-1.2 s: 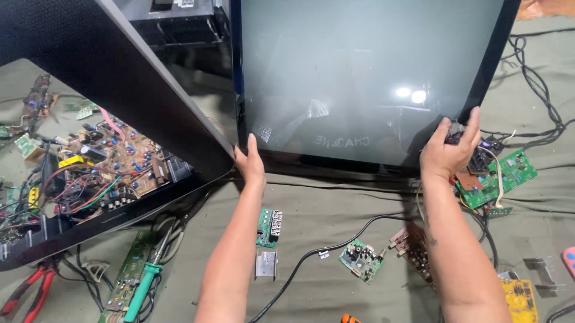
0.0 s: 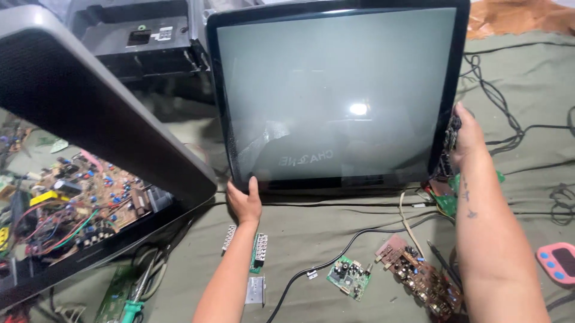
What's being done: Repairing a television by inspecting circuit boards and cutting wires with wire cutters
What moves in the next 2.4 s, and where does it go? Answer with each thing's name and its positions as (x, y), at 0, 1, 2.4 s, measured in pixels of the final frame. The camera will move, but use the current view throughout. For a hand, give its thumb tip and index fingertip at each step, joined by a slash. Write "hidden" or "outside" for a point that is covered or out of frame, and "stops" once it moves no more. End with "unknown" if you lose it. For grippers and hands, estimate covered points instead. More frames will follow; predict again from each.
CRT picture tube: (334, 100) (338, 99) (344, 107)
small dark gray rag: (454, 131) hidden (406, 296)
left hand: (252, 178)/(232, 177) (235, 175)/(235, 181) (235, 174)/(228, 178)
right hand: (454, 104)/(434, 106) (432, 132)/(424, 134) (392, 285)/(392, 264)

